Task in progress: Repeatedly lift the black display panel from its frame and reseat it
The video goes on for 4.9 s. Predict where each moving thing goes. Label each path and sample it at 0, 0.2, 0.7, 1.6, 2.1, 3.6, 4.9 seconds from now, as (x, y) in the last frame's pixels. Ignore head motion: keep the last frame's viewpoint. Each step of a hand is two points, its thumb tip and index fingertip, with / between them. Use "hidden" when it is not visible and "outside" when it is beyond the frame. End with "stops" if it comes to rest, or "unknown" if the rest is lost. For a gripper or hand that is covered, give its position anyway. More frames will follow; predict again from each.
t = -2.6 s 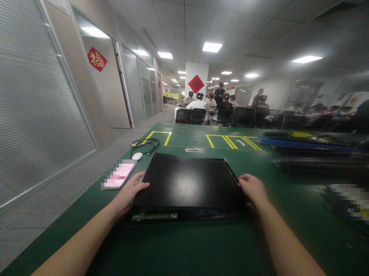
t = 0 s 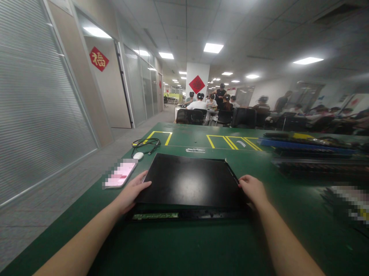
left hand: (154, 182)/(154, 170) (153, 182)/(153, 170) (153, 182)/(152, 170) (154, 182)/(154, 170) (151, 185)/(151, 175) (150, 190)/(150, 178) (143, 210)/(156, 190)

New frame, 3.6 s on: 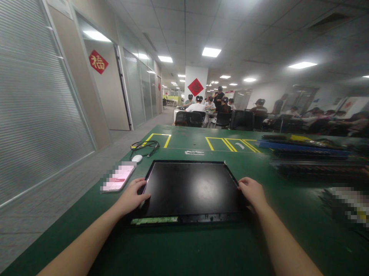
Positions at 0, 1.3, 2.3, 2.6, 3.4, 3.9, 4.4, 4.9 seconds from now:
left hand: (149, 193)/(149, 182) (141, 215)/(155, 194) (142, 214)/(157, 198) (143, 213)/(157, 199) (152, 198)/(155, 191) (140, 195)/(151, 183) (139, 197)/(150, 184) (145, 191)/(150, 183)

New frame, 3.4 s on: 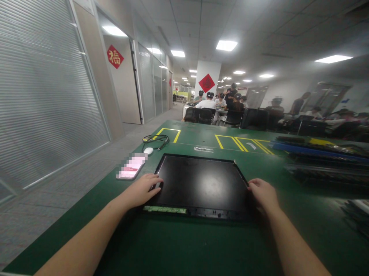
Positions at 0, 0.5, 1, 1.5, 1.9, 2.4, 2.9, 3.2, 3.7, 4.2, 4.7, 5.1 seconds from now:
left hand: (161, 189)/(164, 183) (151, 185)/(160, 175) (150, 186)/(160, 176) (155, 182)/(160, 175) (155, 181)/(159, 172) (154, 175)/(157, 168) (153, 173)/(154, 167) (153, 173)/(155, 167) (156, 174)/(155, 167) (156, 174)/(155, 166) (156, 174)/(160, 169) (160, 175)/(160, 169)

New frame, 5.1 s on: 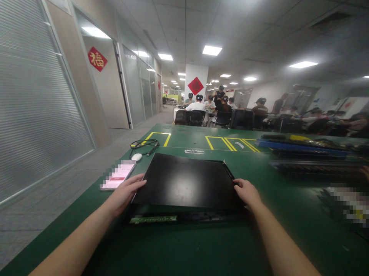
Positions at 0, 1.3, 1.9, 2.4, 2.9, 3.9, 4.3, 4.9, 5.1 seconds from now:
black display panel: (188, 180) (189, 176) (193, 175) (205, 169) (249, 163) (256, 170) (254, 170) stops
left hand: (149, 182)/(149, 176) (148, 179)/(151, 165) (140, 174)/(145, 168) (143, 174)/(146, 171) (152, 194)/(155, 186) (140, 197)/(153, 185) stops
right hand: (236, 186)/(233, 182) (235, 178)/(232, 178) (243, 171)/(236, 172) (252, 174)/(251, 176) (260, 172)/(260, 169) (260, 178)/(268, 177) unknown

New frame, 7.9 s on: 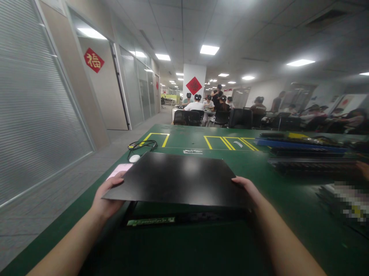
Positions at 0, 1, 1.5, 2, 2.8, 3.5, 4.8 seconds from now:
black display panel: (184, 179) (180, 179) (176, 176) (182, 179) (186, 180) stops
left hand: (126, 181)/(131, 172) (132, 181)/(136, 170) (127, 180)/(131, 167) (135, 182)/(137, 170) (144, 183)/(145, 173) (146, 184)/(148, 172) (146, 185)/(148, 173)
right hand: (230, 181)/(226, 180) (235, 179)/(233, 173) (234, 177)/(232, 173) (237, 177)/(235, 175) (238, 180)/(240, 180) (236, 182)/(236, 182) (236, 182)/(234, 184)

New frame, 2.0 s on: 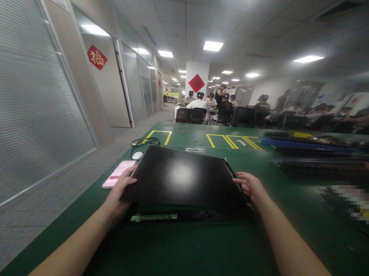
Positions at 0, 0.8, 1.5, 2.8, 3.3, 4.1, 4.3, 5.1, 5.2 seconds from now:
left hand: (138, 179)/(140, 167) (146, 180)/(147, 170) (149, 181)/(150, 170) (148, 182)/(151, 170) (149, 181)/(151, 169) (149, 182)/(151, 170) (149, 182)/(151, 169) (149, 184)/(148, 174) (149, 184)/(148, 175)
right hand: (239, 176)/(238, 174) (241, 179)/(243, 179) (239, 180)/(238, 181) stops

